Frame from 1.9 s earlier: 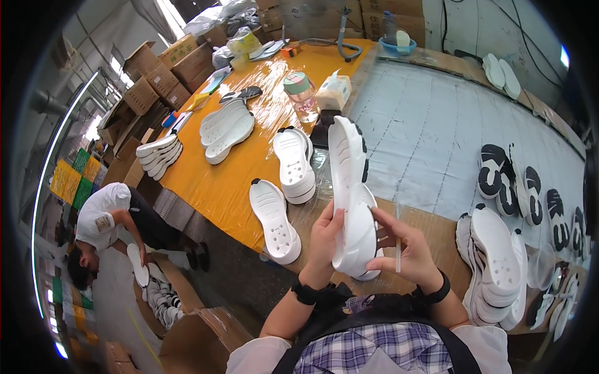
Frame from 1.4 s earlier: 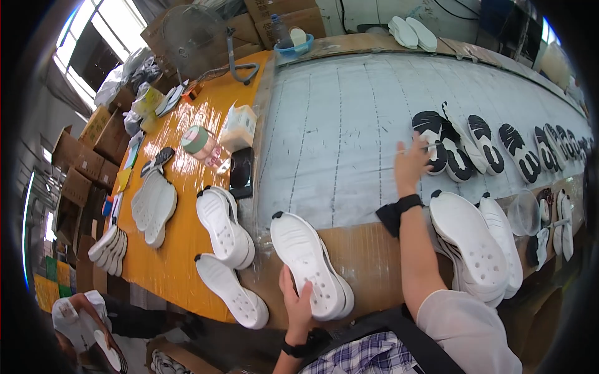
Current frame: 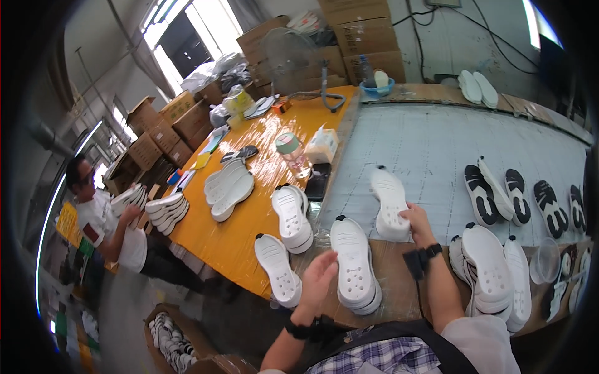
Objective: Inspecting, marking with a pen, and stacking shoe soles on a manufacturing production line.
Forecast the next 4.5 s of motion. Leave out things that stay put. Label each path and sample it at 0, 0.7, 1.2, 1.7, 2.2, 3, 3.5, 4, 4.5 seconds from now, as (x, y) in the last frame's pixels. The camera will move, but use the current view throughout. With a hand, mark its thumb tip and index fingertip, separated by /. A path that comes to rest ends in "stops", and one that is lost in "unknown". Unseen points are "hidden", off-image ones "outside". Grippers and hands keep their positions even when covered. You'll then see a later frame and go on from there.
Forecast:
white sole with black tread: (353, 262) (353, 262) (353, 262) (353, 262) (365, 265) (361, 274) (397, 259) (397, 259) (268, 256)
white sole with black tread: (390, 203) (334, 263) (352, 239) (334, 260) (350, 263) (341, 282) (420, 263) (420, 259) (249, 291)
white sole with black tread: (372, 292) (372, 292) (372, 292) (372, 292) (376, 291) (381, 274) (377, 266) (374, 267) (262, 240)
thin translucent pen: hidden (398, 257) (410, 264) (400, 278) (401, 278) (402, 277) (391, 275) (378, 273) (364, 271)
left hand: (336, 267)/(334, 252) (286, 231)/(300, 245) (344, 247)/(337, 227) (324, 260)/(340, 254) (343, 267)/(348, 262) (336, 304)/(350, 284) (361, 305)/(353, 267) (360, 335)/(356, 281) (282, 302)/(260, 276)
right hand: (401, 211)/(399, 203) (387, 265)/(391, 240) (388, 257)/(375, 257) (380, 294)/(375, 259) (368, 272)/(369, 255) (380, 297)/(385, 253) (419, 259)/(402, 253) (414, 260)/(401, 256) (347, 307)/(344, 259)

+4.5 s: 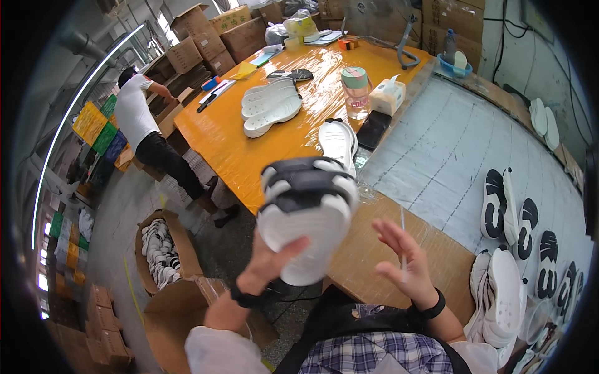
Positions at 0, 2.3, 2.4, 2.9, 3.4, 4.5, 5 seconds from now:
white sole with black tread: hidden (291, 202) (293, 203) (309, 241) (315, 250) (366, 317) (393, 318)
white wiping cloth: (521, 361) (521, 361) (521, 361) (522, 358) hidden (532, 328) hidden
thin translucent pen: (403, 238) (405, 317) (408, 329) outside hidden hidden hidden
left hand: (307, 242)/(290, 206) (297, 214)/(291, 203) (296, 215)/(293, 207) (309, 260)/(305, 249) (330, 292)/(313, 264) (367, 285)/(384, 278) (401, 295)/(412, 291)
right hand: (373, 270)/(386, 218) (404, 325)/(400, 317) (400, 344)/(397, 336) outside unknown

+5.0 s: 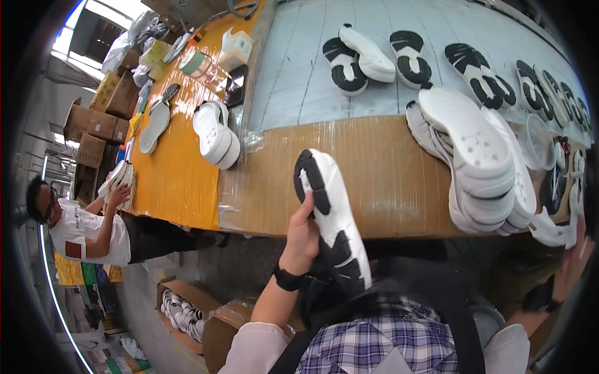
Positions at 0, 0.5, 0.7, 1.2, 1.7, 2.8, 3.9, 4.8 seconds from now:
white sole with black tread: (332, 220) (313, 250) (310, 255) (314, 255) (321, 251) (332, 251) (333, 253) (340, 249)
white wiping cloth: (554, 229) (379, 278) (380, 277) (382, 280) (388, 284) (396, 293) (395, 298) (390, 273)
thin translucent pen: hidden (400, 265) (401, 263) (400, 273) (403, 275) (410, 282) (409, 285) (413, 269)
left hand: (307, 193)/(324, 183) (310, 261)/(306, 230) (314, 269)/(300, 237) (332, 278)/(310, 245) (341, 281)/(319, 244) (351, 284)/(336, 251) (347, 284)/(330, 244) (355, 265)/(343, 235)
right hand: (581, 233)/(585, 211) (368, 272)/(369, 264) (370, 269)/(369, 263) (370, 289)/(374, 279) (374, 292)/(383, 285) (381, 299)/(390, 293) (382, 301)/(387, 295) (378, 279)/(383, 271)

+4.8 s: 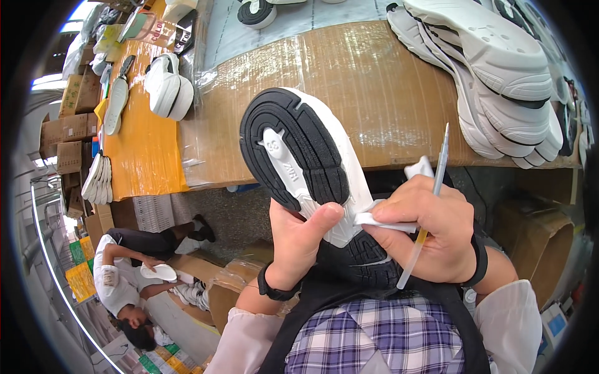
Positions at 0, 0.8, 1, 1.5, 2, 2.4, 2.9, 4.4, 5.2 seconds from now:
white sole with black tread: (318, 187) (333, 186) (325, 182) (263, 163) (199, 164) (253, 124) (135, 119) stops
white sole with black tread: hidden hidden outside outside outside outside outside outside (210, 99)
white wiping cloth: (391, 215) (405, 201) (433, 212) (536, 158) (537, 101) (537, 101) (537, 101) (537, 101) hidden
thin translucent pen: (426, 210) (448, 196) (490, 220) (573, 178) (559, 118) (510, 86) (248, 66) hidden (299, 79)
left hand: (339, 209)/(318, 166) (349, 199)/(334, 157) (304, 182)/(319, 150) (229, 139)/(250, 128) (163, 155)/(160, 139) (231, 147)/(235, 136) (230, 153)/(222, 143) (209, 104)/(203, 93) (129, 99)/(146, 97)
right hand: (375, 227)/(382, 215) (398, 195)/(412, 189) (428, 236)/(460, 212) (572, 152)/(567, 142) (559, 113)/(554, 116) unknown

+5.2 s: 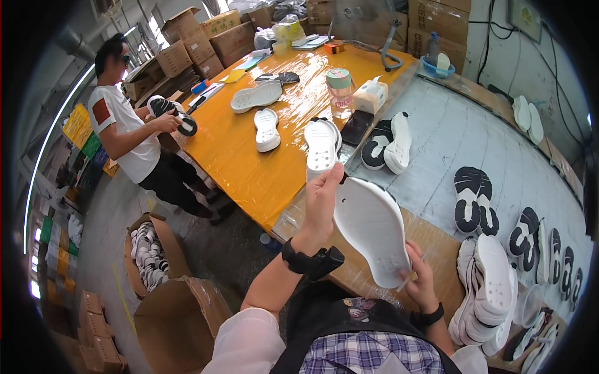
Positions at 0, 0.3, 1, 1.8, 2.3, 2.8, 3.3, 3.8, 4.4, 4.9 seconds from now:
white sole with black tread: (373, 229) (395, 219) (371, 239) (385, 257) stops
white sole with black tread: (399, 142) (399, 142) (401, 141) (383, 188) (382, 220) (399, 210) (372, 223) (353, 223) (322, 150) (328, 146)
white sole with black tread: (377, 145) (377, 145) (377, 145) (377, 145) (377, 145) (377, 145) (377, 145) (377, 145) (388, 146) (420, 172)
thin translucent pen: (418, 262) (433, 260) (399, 166) (444, 221) (440, 245) (434, 267) (452, 245) (467, 217) hidden hidden
left hand: (333, 162)/(345, 180) (383, 204)/(370, 172) (368, 257)/(355, 234) (323, 134)/(340, 137) (342, 150)/(370, 172) (398, 195)/(381, 155) (371, 243)/(362, 206) (348, 238)/(333, 196) (314, 148)/(308, 139) (368, 175)/(348, 153)
right hand: (399, 270)/(406, 248) (414, 249)/(403, 239) (392, 156)/(403, 153) (410, 245)/(430, 207) (414, 253)/(418, 226) (415, 253)/(406, 239) (456, 231)/(432, 212) (459, 188)/(439, 185) (365, 178)/(380, 148) (490, 211)/(466, 186)

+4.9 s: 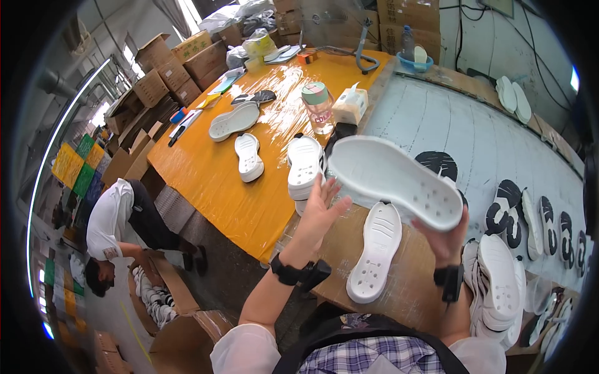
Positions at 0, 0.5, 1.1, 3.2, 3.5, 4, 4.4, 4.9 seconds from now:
white sole with black tread: (395, 180) (374, 238) (371, 217) (387, 307) stops
white sole with black tread: (431, 162) (431, 162) (431, 162) (398, 241) (385, 241) (395, 267) stops
white sole with black tread: (451, 173) (451, 173) (451, 173) (451, 173) (451, 173) (440, 184) (421, 251) (449, 231)
thin translucent pen: hidden (433, 260) (423, 262) (432, 281) (445, 230) (460, 257) (472, 281) (479, 272)
left hand: (342, 195)/(323, 175) (316, 191)/(346, 195) (365, 228)/(365, 210) (381, 245)/(397, 235) (373, 257)/(381, 250) (368, 244)/(367, 225) (343, 187)/(365, 186) (421, 239)/(419, 202)
right hand: (467, 207)/(441, 187) (410, 265)/(414, 232) (394, 281)/(407, 228) (402, 326)/(422, 241) (427, 225)/(430, 202) (450, 201)/(454, 186) (447, 278)/(458, 249) (461, 265)/(447, 240)

